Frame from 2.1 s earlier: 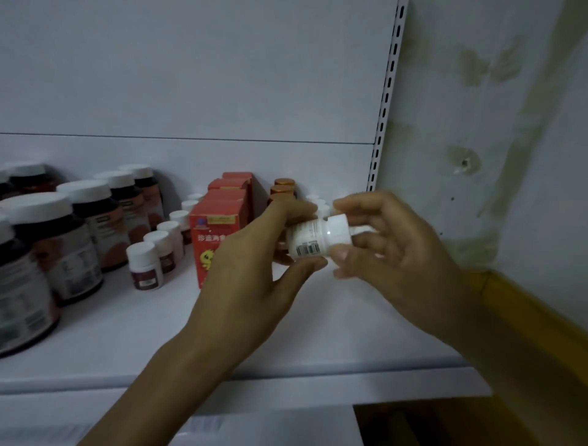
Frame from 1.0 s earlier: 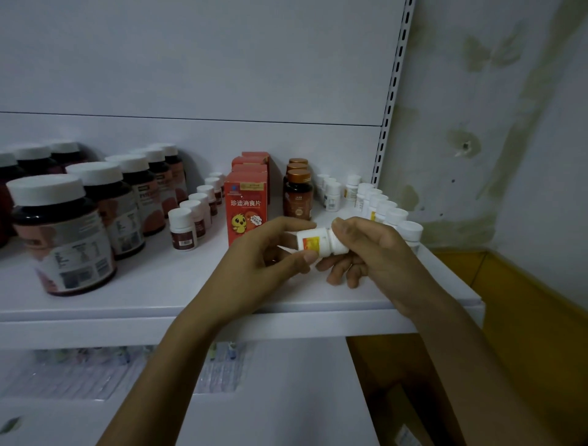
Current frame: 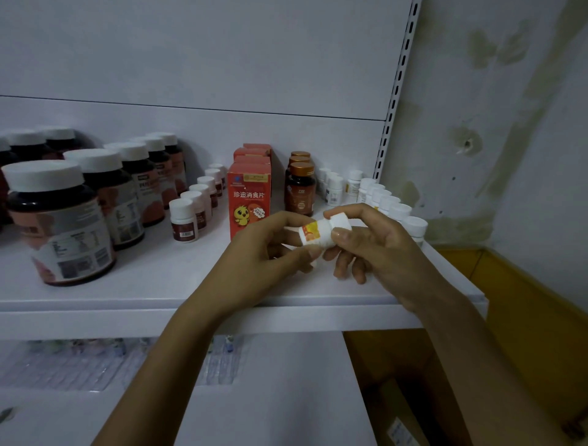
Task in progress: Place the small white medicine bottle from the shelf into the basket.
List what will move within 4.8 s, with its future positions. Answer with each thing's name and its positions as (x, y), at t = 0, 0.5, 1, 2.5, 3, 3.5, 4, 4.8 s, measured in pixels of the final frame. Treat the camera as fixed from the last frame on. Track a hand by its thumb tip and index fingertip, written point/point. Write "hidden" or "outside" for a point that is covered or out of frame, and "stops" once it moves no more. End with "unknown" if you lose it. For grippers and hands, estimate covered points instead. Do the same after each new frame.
small white bottle with yellow label: (324, 232) (330, 232) outside outside hidden hidden hidden hidden
left hand: (316, 253)/(320, 227) (320, 233)/(327, 229) outside outside outside (562, 329)/outside (368, 199)/(370, 161) (359, 188)/(355, 158)
right hand: (333, 232)/(321, 219) (326, 237)/(317, 214) outside outside outside outside (405, 158)/(404, 154) (343, 174)/(368, 176)

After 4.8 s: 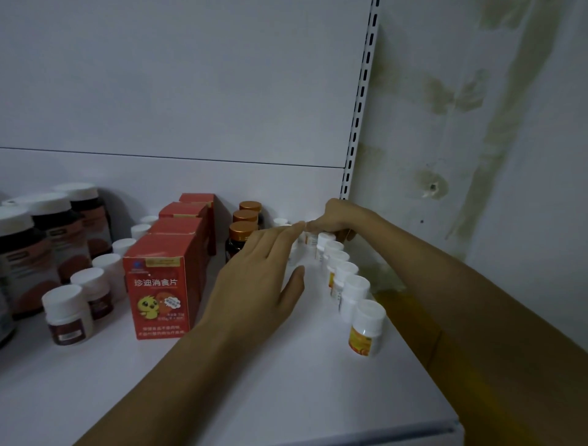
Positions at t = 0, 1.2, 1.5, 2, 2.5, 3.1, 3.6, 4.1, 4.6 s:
small white bottle with yellow label: (311, 235) (268, 358) (269, 364) (281, 375) (256, 397) hidden hidden outside outside
left hand: (303, 266)/(301, 224) (266, 371)/(263, 302) (264, 379)/(265, 321) (279, 395)/(269, 349) (276, 409)/(262, 367) outside outside outside outside
right hand: (300, 225)/(328, 228) (302, 339)/(278, 326) (301, 344)/(273, 317) (276, 368)/(277, 341) (283, 357)/(281, 340) outside unknown

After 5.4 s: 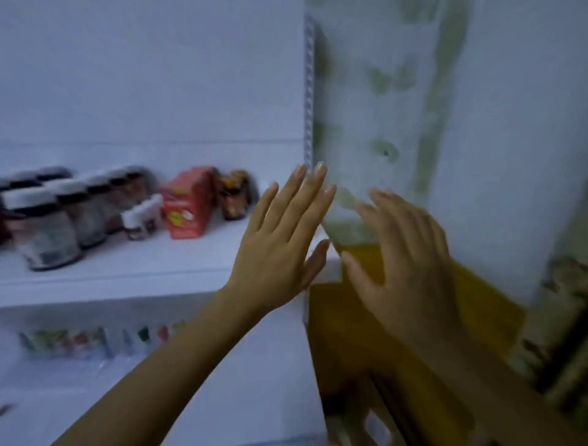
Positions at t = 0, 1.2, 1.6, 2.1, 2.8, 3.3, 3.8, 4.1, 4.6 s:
small white bottle with green label: hidden (195, 187) (194, 208) (187, 204) (194, 208) (189, 209) (328, 323) outside outside
left hand: (325, 234)/(325, 181) (197, 209)/(194, 172) (217, 228)/(219, 204) (210, 220)/(214, 201) (215, 225)/(215, 204) (214, 225)/(210, 208) (328, 334)/(337, 306) outside outside
right hand: (349, 246)/(359, 204) (223, 174)/(235, 173) (227, 192)/(225, 206) (208, 210)/(222, 203) (230, 205)/(224, 205) (220, 217)/(218, 203) (343, 339)/(348, 311) outside outside

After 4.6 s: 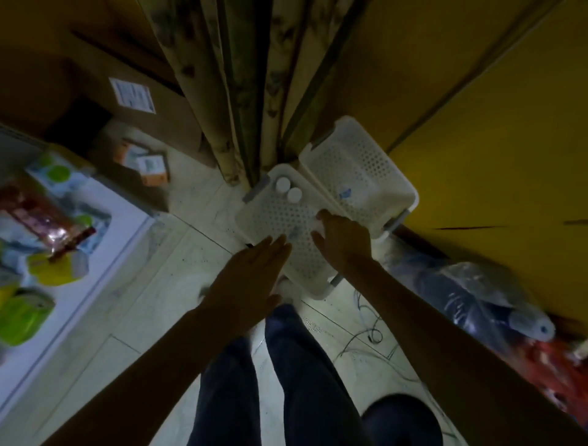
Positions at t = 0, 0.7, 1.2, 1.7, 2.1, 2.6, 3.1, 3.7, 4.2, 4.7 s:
left hand: (285, 302)/(286, 241) (254, 282)/(246, 207) unknown
right hand: (311, 224)/(319, 210) (289, 250)/(298, 218) unknown

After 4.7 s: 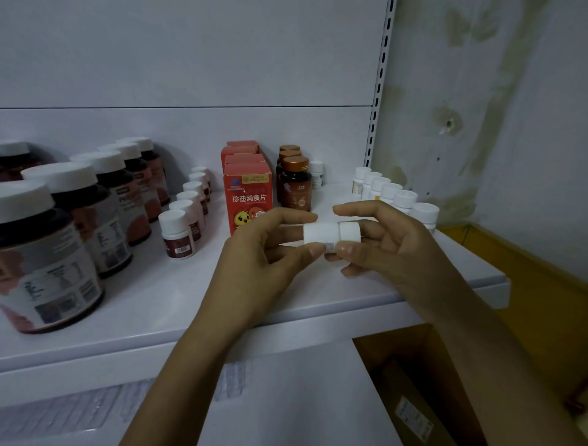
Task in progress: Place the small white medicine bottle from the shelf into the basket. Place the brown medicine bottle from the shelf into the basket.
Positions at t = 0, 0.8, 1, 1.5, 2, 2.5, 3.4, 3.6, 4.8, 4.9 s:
small white bottle with green label: (332, 235) (428, 268) outside outside outside outside hidden hidden hidden hidden
small white bottle with green label: (316, 174) (316, 174) (316, 174) (316, 174) (316, 174) (316, 174) (316, 174) (316, 174) (327, 176) (319, 203)
left hand: (319, 250)/(321, 219) (399, 285)/(407, 252) outside outside outside outside (416, 255)/(412, 177) (331, 231)/(327, 161) (333, 204)/(299, 136) (328, 222)/(312, 169)
right hand: (344, 249)/(334, 213) (442, 272)/(428, 233) outside outside outside outside (501, 313)/(530, 238) (397, 182)/(397, 145) (356, 167)/(357, 150) (346, 194)/(342, 180)

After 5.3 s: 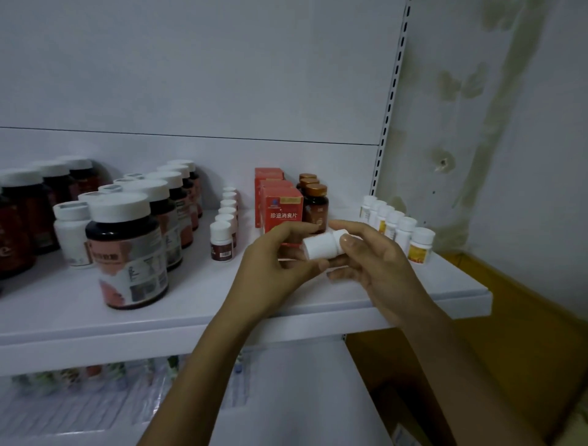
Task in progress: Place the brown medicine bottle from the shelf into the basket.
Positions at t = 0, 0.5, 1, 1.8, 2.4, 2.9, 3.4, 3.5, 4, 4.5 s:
small white bottle with green label: (326, 245) (331, 243) (332, 249) (330, 244) (342, 191) (335, 201) stops
brown bottle with orange cap: (315, 207) (315, 207) (315, 207) (315, 207) (315, 207) (315, 207) (315, 207) (315, 207) (364, 181) (334, 254)
left hand: (324, 262)/(320, 229) (320, 252)/(320, 229) (323, 255)/(320, 235) (329, 263)/(318, 231) (370, 246)/(363, 211) (364, 237)/(360, 211) (361, 237)/(354, 222) (361, 237)/(355, 224) (380, 240)/(363, 233) (339, 283)/(329, 234)
right hand: (341, 237)/(328, 225) (342, 247)/(333, 226) (328, 261)/(333, 231) (335, 246)/(337, 223) (338, 188)/(340, 177) (327, 196)/(332, 184) (319, 152)/(327, 155) (307, 174)/(321, 169) (386, 161)/(394, 146) (344, 245)/(337, 229)

